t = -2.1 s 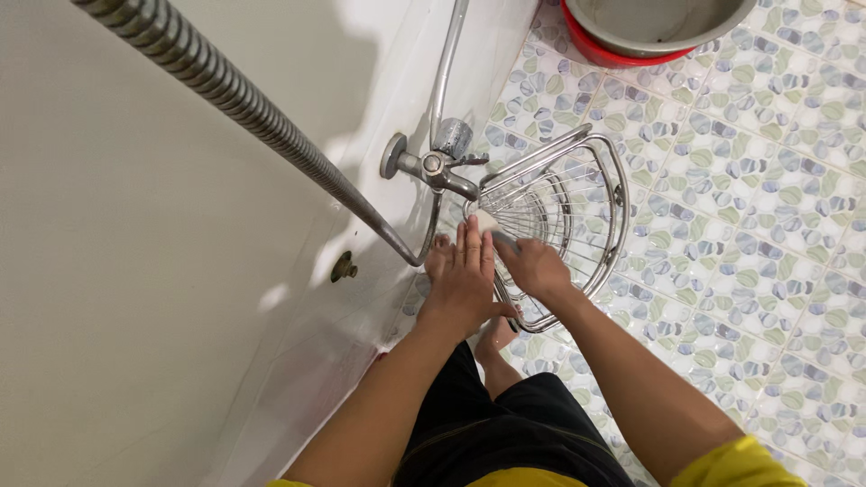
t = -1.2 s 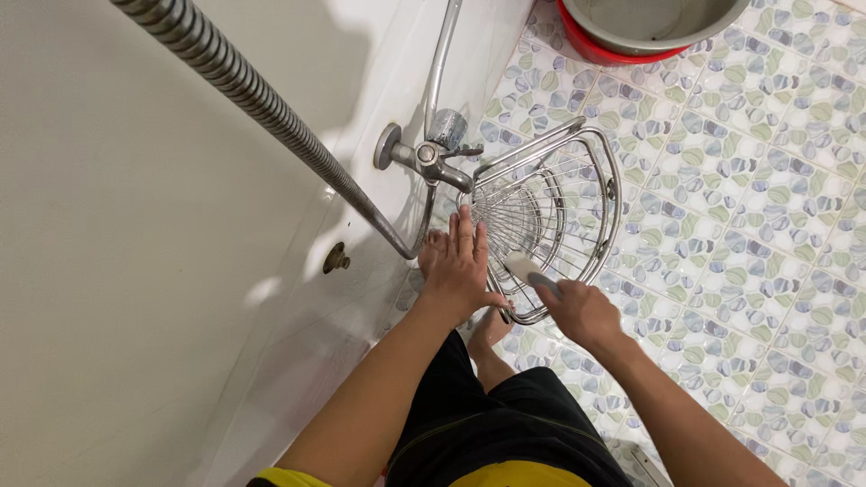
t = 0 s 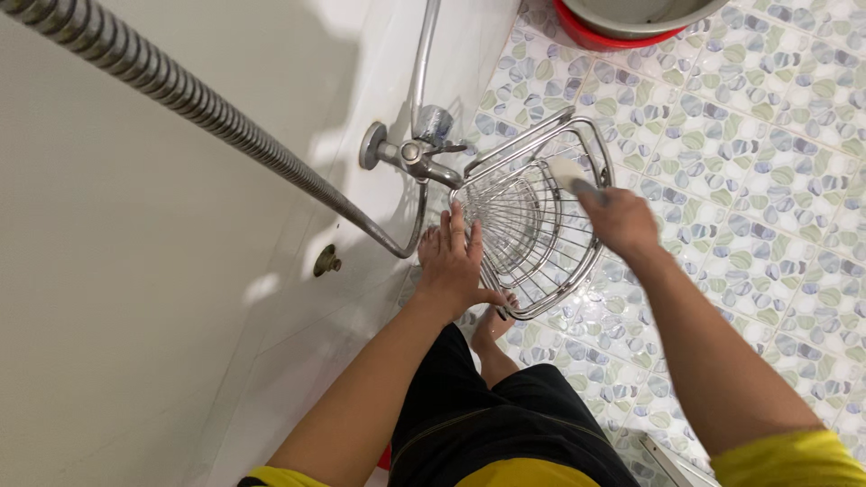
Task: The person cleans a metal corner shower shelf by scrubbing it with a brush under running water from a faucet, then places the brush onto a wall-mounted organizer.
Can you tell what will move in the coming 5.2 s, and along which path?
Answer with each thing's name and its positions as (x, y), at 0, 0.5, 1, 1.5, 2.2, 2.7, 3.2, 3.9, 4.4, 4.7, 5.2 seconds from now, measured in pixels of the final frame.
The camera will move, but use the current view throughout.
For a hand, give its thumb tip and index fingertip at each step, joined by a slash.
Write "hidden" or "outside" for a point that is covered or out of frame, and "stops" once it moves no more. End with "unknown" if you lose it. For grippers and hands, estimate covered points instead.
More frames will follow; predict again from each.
metal wire corner shelf: (530, 216) (523, 224) (538, 251) (540, 255) (519, 248) (527, 247) (530, 240) stops
white scrub brush with gray handle: (578, 185) (606, 267) (624, 179) (634, 240) (570, 201) (511, 231) (488, 220) (489, 213) (484, 211) (478, 225) (485, 234)
left hand: (507, 305)/(473, 219) (513, 325)/(469, 261) (606, 335)/(587, 311) (449, 250)/(438, 227) (449, 281)/(434, 273) (430, 254)/(433, 226) (439, 277)/(436, 226) (441, 286)/(446, 237) (446, 285)/(446, 236) (445, 284)/(443, 233) (443, 279)/(441, 230)
right hand: (576, 186)/(596, 214) (576, 292)/(575, 288) (606, 220)/(616, 206) (599, 272)/(624, 274) (562, 235)/(591, 233) (506, 253)/(522, 263) (486, 235)/(482, 252) (477, 218)/(475, 245) (471, 222)/(480, 244) (469, 245)/(484, 259) (488, 261)/(507, 245)

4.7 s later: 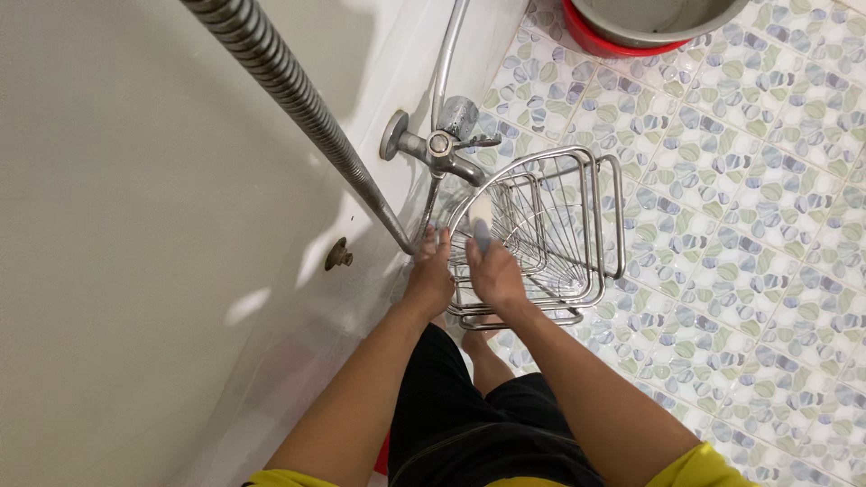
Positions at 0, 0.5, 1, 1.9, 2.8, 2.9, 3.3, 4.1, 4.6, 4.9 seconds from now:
metal wire corner shelf: (536, 235) (533, 234) (532, 240) (538, 241) (533, 241) (536, 243) (533, 241) (540, 249) (522, 257) (539, 248)
white scrub brush with gray handle: (480, 222) (487, 231) (513, 202) (483, 215) (486, 213) (480, 222) (475, 232) (500, 152) (515, 248) (506, 230)
left hand: (443, 280)/(444, 228) (440, 275)/(441, 225) (438, 276)/(446, 227) (440, 275)/(450, 225) (440, 274)/(444, 226) (438, 278)/(444, 226) (433, 280)/(443, 228) (457, 205)/(469, 204) (451, 196)/(464, 214) (483, 272)/(465, 239)
right hand: (470, 241)/(483, 257) (489, 259)/(508, 244) (523, 216)/(546, 214) (482, 218)/(457, 252) (488, 217)/(474, 259) (480, 227)/(469, 274) (476, 228)/(472, 278) (491, 170)/(484, 194) (522, 279)/(535, 267) (512, 240)/(517, 243)

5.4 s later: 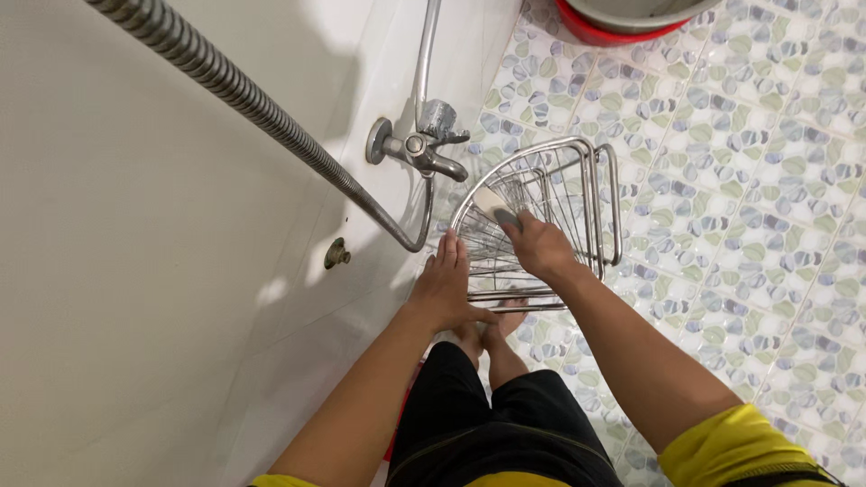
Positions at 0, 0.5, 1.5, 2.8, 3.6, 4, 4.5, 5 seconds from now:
white scrub brush with gray handle: (499, 212) (525, 242) (539, 265) (532, 207) (496, 202) (529, 239) (542, 252) (521, 241)
right hand: (506, 224)/(521, 230) (530, 249)/(550, 266) (538, 268)/(559, 274) (533, 226)/(553, 239) (496, 209)/(503, 203) (530, 245)/(537, 247) (539, 253)/(551, 249) (521, 259)/(533, 253)

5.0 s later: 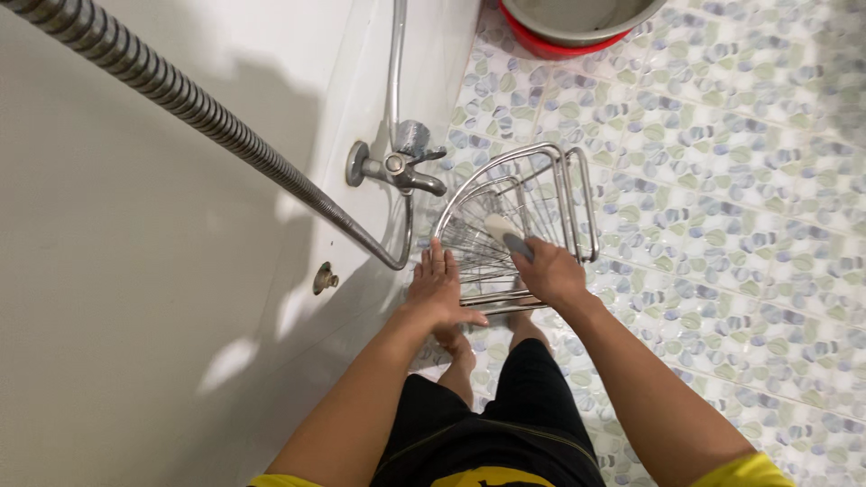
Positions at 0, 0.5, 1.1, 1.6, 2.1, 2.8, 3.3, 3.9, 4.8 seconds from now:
metal wire corner shelf: (514, 230) (503, 228) (504, 228) (477, 223) (464, 229) (498, 215) (507, 195) stops
white scrub brush with gray handle: (510, 238) (534, 248) (548, 230) (564, 206) (513, 204) (494, 232) (463, 211) (453, 212) (488, 235)
left hand: (486, 327)/(447, 249) (481, 315)/(473, 285) (439, 205)/(442, 199) (417, 170)/(424, 167) (404, 196)/(399, 194) (446, 270)/(414, 250) (460, 233)/(409, 202) (479, 250)/(415, 198) (476, 245)/(415, 201)
right hand: (513, 254)/(524, 248) (533, 270)/(553, 262) (555, 251)/(557, 251) (575, 227)/(574, 228) (526, 235)/(527, 227) (509, 252)/(510, 245) (471, 222)/(481, 227) (461, 219)/(466, 227) (492, 235)/(512, 249)

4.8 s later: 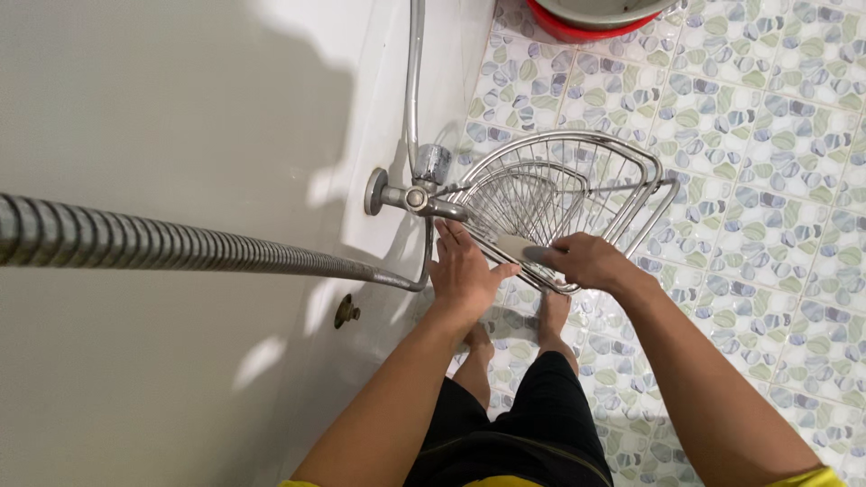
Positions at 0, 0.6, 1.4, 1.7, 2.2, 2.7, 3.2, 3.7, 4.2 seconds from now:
metal wire corner shelf: (555, 207) (550, 207) (574, 204) (573, 199) (515, 217) (517, 227) (512, 227) (522, 219) (531, 232)
white scrub brush with gray handle: (528, 252) (532, 246) (498, 175) (486, 207) (535, 207) (575, 253) (570, 234) (576, 230) (550, 250)
left hand: (517, 268)/(444, 216) (514, 270)/(442, 216) (489, 271)/(444, 228) (481, 288)/(469, 270) (435, 218)/(430, 214) (436, 211)/(439, 204) (437, 210)/(436, 202) (468, 249)/(448, 229) (440, 246)/(431, 227)
right hand: (535, 252)/(556, 267) (532, 247)/(569, 260) (479, 197)/(473, 187) (468, 182)/(468, 198) (543, 239)/(549, 231) (582, 288)/(592, 277) (576, 272)/(591, 267) (580, 263)/(586, 251) (562, 281)/(571, 273)

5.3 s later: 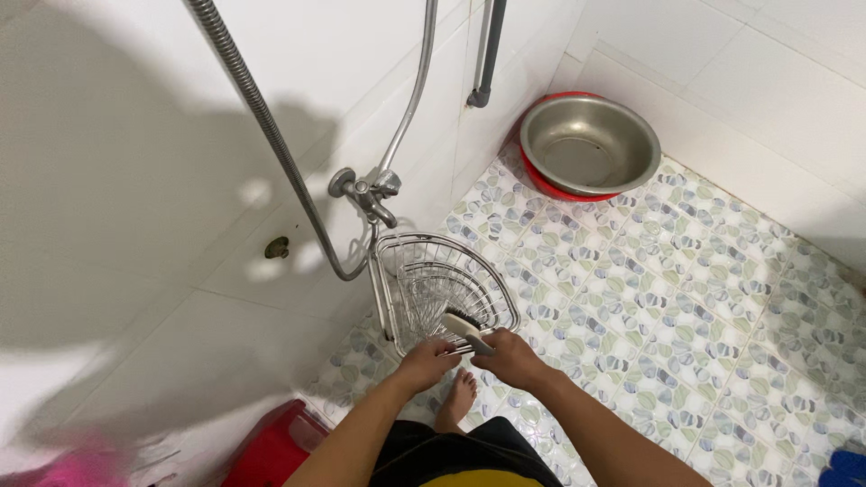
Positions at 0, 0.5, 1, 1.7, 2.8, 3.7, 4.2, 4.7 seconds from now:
metal wire corner shelf: (440, 292) (431, 303) (401, 323) (333, 406) outside outside outside outside
white scrub brush with gray handle: (468, 334) (452, 326) (437, 313) (451, 253) hidden hidden hidden hidden
left hand: (460, 356)/(458, 348) (443, 368)/(433, 349) (447, 358)/(426, 361) (391, 376)/(390, 389) outside outside outside outside
right hand: (474, 362)/(478, 355) (457, 357)/(461, 352) (445, 344)/(450, 338) (450, 274)/(447, 281) outside (100, 404)/(110, 401) (265, 274)/(267, 244) (287, 297)/(293, 285)

